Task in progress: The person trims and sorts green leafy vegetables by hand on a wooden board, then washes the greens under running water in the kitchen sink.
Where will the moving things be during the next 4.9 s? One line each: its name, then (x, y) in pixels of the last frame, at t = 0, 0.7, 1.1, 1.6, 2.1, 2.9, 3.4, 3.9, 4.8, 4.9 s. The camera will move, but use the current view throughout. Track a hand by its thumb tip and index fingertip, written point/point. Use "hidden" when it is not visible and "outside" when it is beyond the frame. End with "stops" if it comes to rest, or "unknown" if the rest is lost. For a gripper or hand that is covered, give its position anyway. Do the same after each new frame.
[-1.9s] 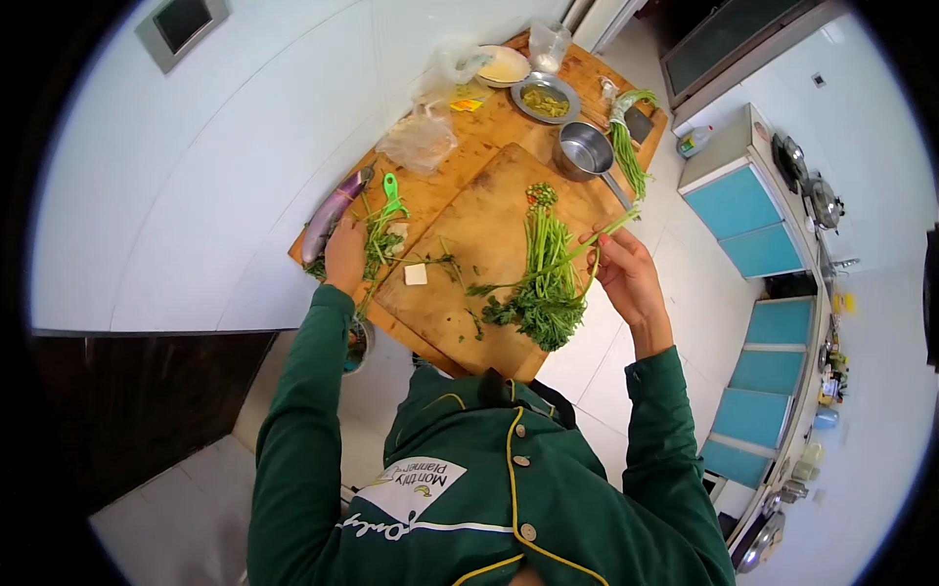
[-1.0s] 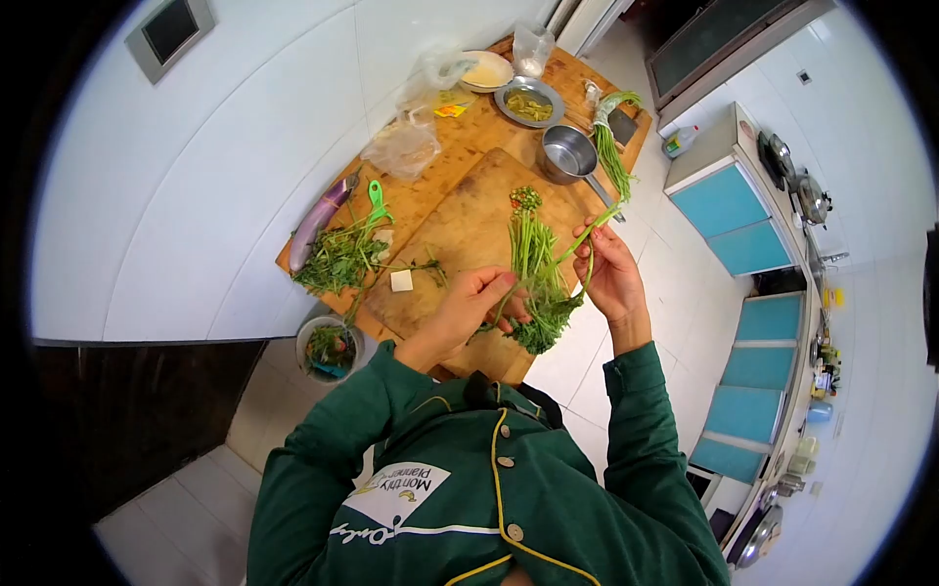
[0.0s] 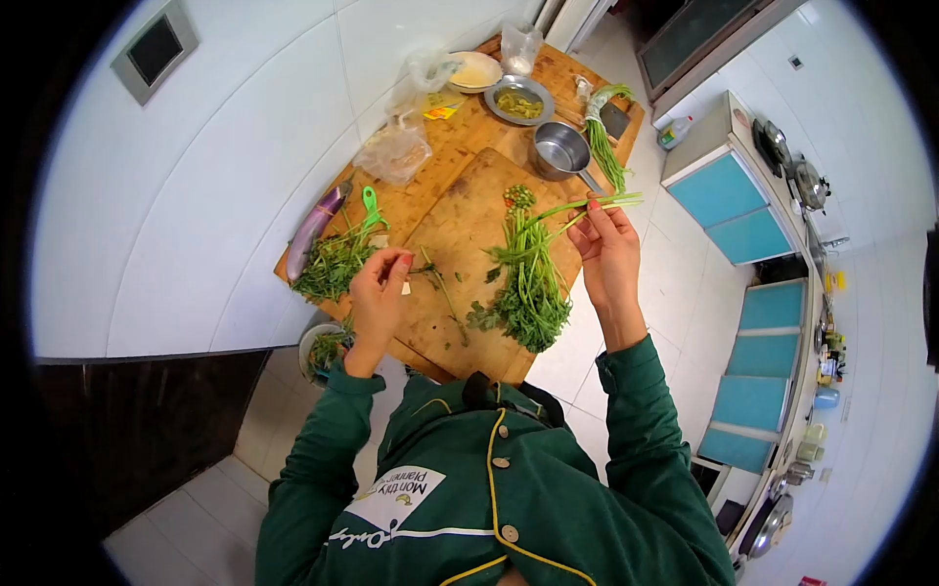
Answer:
few long green stalks: (560, 221) (549, 219) (543, 220) (537, 227) (566, 207) (545, 225) (546, 236) (554, 235) (513, 305) (504, 314)
left hand: (411, 259)/(414, 254) (504, 274)/(496, 244) (491, 268)/(490, 256) (475, 264)/(478, 264) (329, 259)/(330, 248) (438, 246)/(495, 291) (446, 253)/(503, 300) (473, 297)/(495, 308) (394, 301)/(397, 295) (383, 299)/(385, 294)
right hand: (597, 203)/(592, 201) (584, 198)/(577, 197) (579, 197)/(572, 190) (580, 198)/(573, 199) (606, 177)/(599, 171) (616, 182)/(605, 170) (621, 189)/(609, 177) (619, 193)/(609, 183) (534, 303)/(528, 297) (535, 308)/(528, 303)

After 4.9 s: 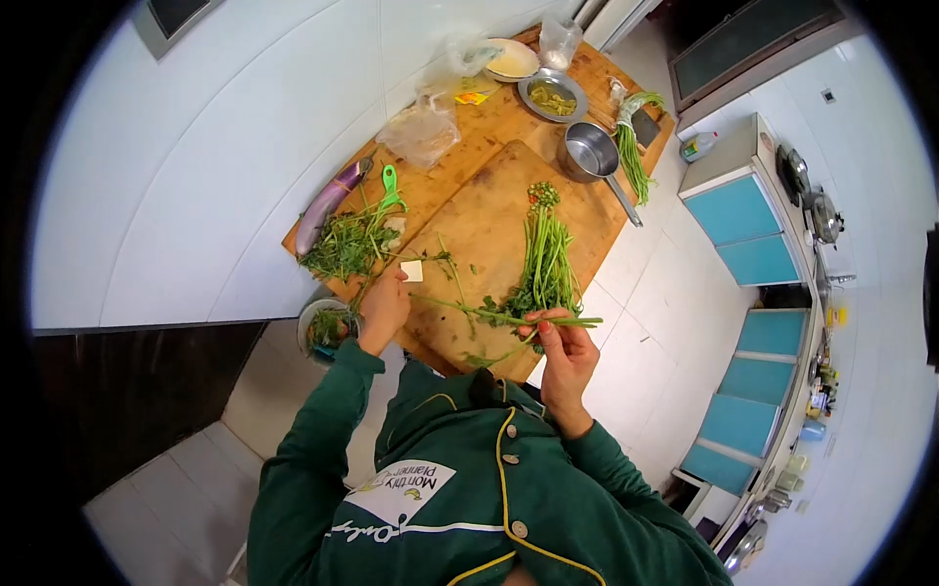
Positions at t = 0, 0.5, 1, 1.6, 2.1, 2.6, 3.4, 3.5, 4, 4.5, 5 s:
pile of leaf and stem trimmings: (349, 242) (349, 242) (349, 242) (349, 242) (357, 234) (353, 240) (347, 224) (337, 227) (260, 299) (295, 317) (296, 291)
single thin green stem: (456, 281) (456, 281) (450, 270) (426, 261) hidden hidden hidden hidden hidden hidden hidden
left hand: (396, 286)/(398, 280) (336, 230)/(333, 214) (354, 223)/(349, 206) (423, 267)/(429, 272) (370, 269)/(355, 211) (374, 283)/(365, 223) (349, 244)/(339, 217) (339, 242)/(329, 217) (268, 307)/(256, 285) (304, 343)/(285, 330) (305, 327)/(301, 328)
right hand: (560, 319)/(553, 313) (569, 245)/(572, 240) (456, 300)/(467, 297) (462, 293)/(454, 297) (518, 342)/(511, 340) (504, 342)/(498, 341) (502, 346)/(497, 344) (500, 345)/(494, 343) (479, 338)/(473, 337) (458, 341)/(453, 340) (450, 321)/(447, 318)

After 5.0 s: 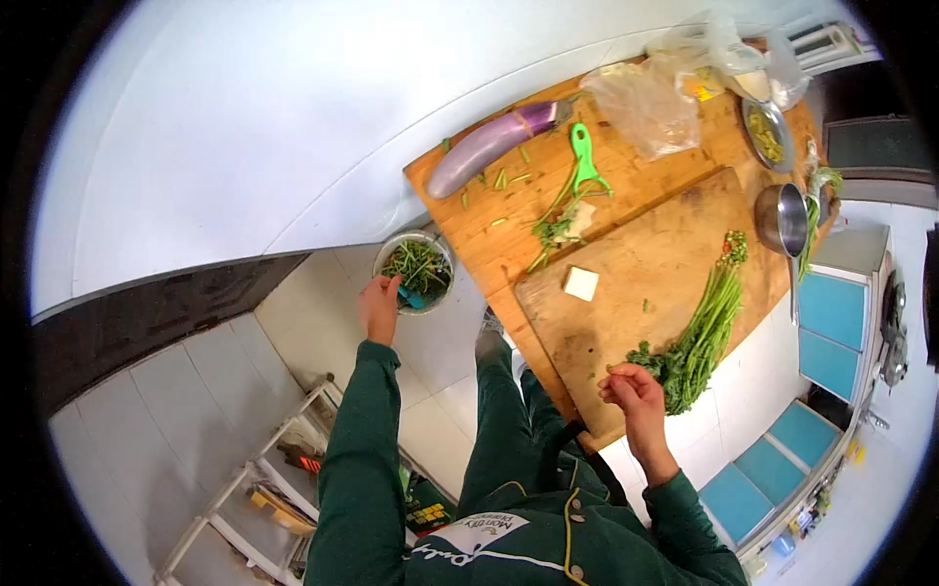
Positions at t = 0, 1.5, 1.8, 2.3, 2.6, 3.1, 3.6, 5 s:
leafy green sprig: (553, 227) (553, 227) (553, 227) (553, 227) (553, 227) (553, 227) (553, 227) (533, 225)
long purple eggplant: (491, 144) (509, 119) (530, 130) stops
left hand: (398, 282)/(392, 280) (455, 155)/(435, 150) (464, 162)/(449, 135) (501, 197)/(502, 167) (531, 189)/(538, 167) (443, 138)/(432, 153) (469, 198)/(466, 185) (541, 250)/(529, 209)
right hand: (617, 380)/(613, 372) (604, 381)/(597, 374) (603, 383)/(598, 375) (607, 382)/(600, 376) (602, 384)/(595, 378) (600, 375)/(593, 369) (606, 374)/(600, 367) (630, 270)/(639, 258)

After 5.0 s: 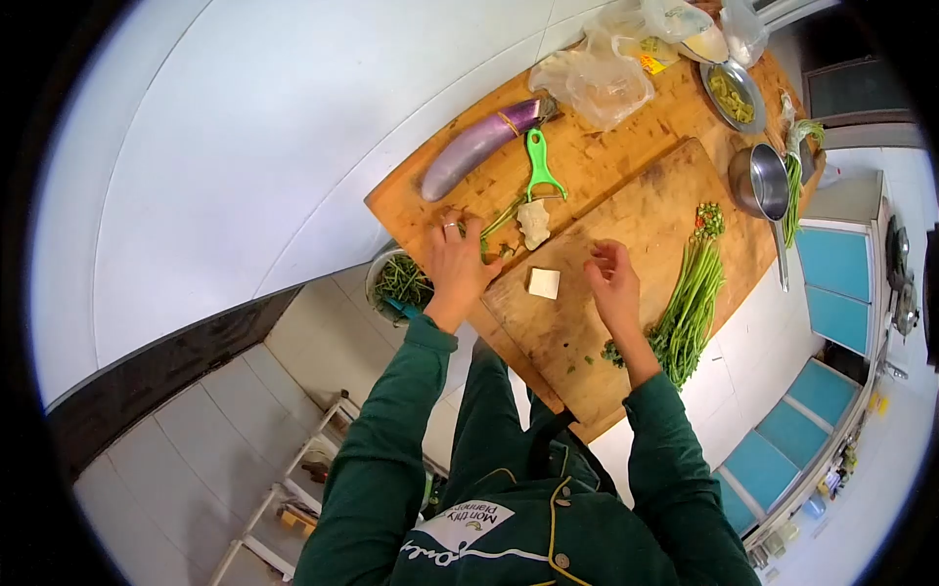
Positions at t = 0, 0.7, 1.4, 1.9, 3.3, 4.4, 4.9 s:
left hand: (500, 257)/(481, 220) (473, 257)/(467, 238) (379, 302)/(368, 288) (445, 238)/(458, 220) (386, 294)/(382, 286) (567, 355)/(570, 344) (532, 359)/(532, 359)
right hand: (589, 264)/(598, 250) (600, 305)/(600, 298) (594, 314)/(593, 306) (589, 323)/(588, 315) (606, 409)/(607, 402) (620, 303)/(625, 301) (545, 372)/(547, 364)

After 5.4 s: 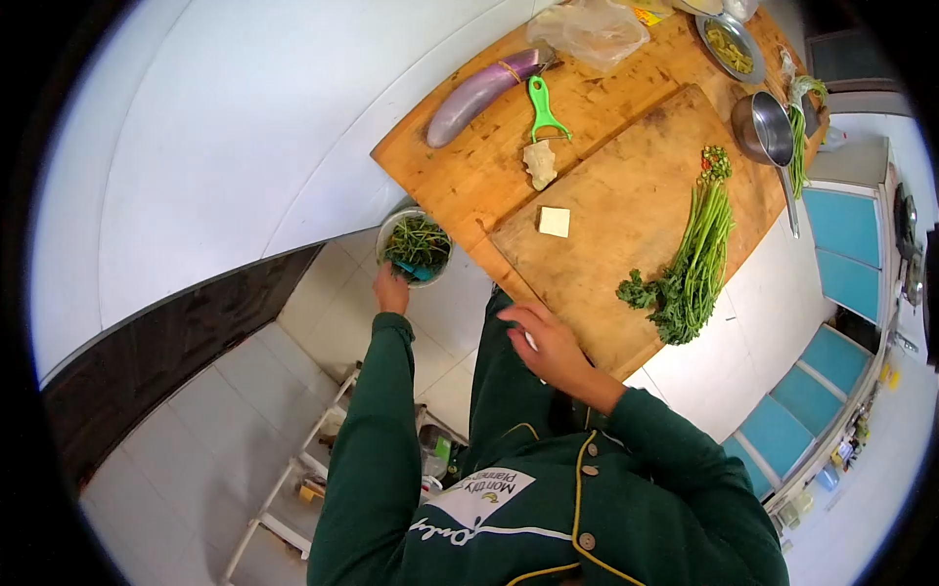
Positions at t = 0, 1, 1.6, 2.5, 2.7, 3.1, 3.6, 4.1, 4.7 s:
bunch of leafy greens: (697, 264) (697, 264) (698, 263) (626, 370) (578, 399) (517, 406) (504, 411) (476, 421) (509, 403)
left hand: (399, 273)/(390, 265) (423, 286)/(412, 277) (714, 248)/(698, 236) (651, 333)/(650, 326) (595, 363)/(599, 355) (520, 376)/(520, 368) (497, 384)/(502, 375) (465, 394)/(465, 383) (507, 373)/(508, 357)
right hand: (514, 333)/(506, 316) (720, 312)/(729, 299) (716, 259)/(712, 251) (706, 265)/(722, 241) (750, 272)/(739, 251) (676, 332)/(687, 311) (652, 272)/(658, 271) (669, 246)/(679, 224) (716, 264)/(722, 243)

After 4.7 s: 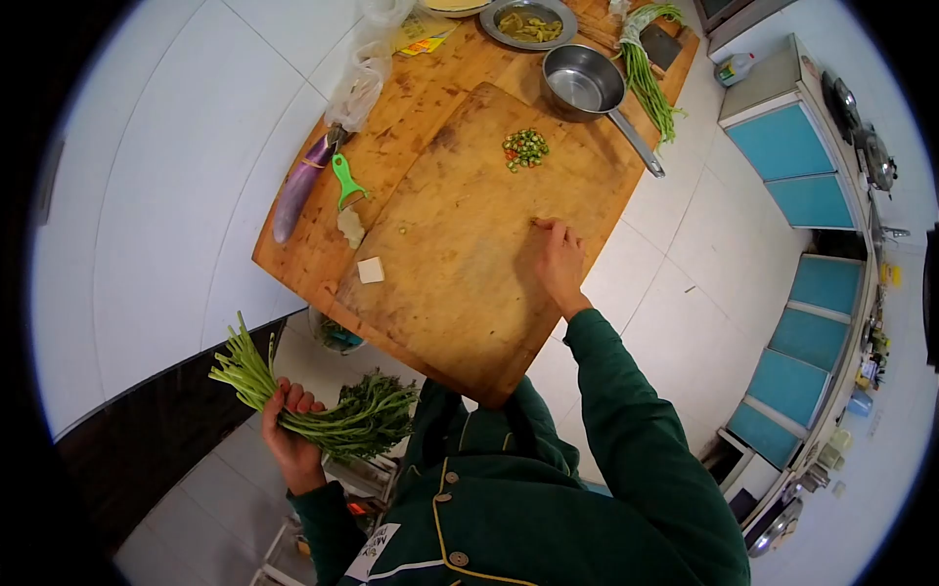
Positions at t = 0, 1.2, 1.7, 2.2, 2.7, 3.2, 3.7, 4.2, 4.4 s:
bunch of leafy greens: (311, 420) (313, 425) (313, 428) (310, 434) (305, 441) (300, 442) (294, 432) stops
left hand: (275, 393)/(282, 384) (277, 396)/(281, 393) (277, 402)/(283, 401) (276, 407)/(282, 400) (270, 413)/(276, 407) stops
right hand: (548, 248)/(543, 225) (561, 182)/(566, 163) (486, 203)/(480, 187) (495, 265)/(497, 239) (520, 343)/(522, 316) (484, 362)/(485, 344) (369, 361)/(363, 352) (456, 204)/(464, 199) (458, 198)/(465, 195)

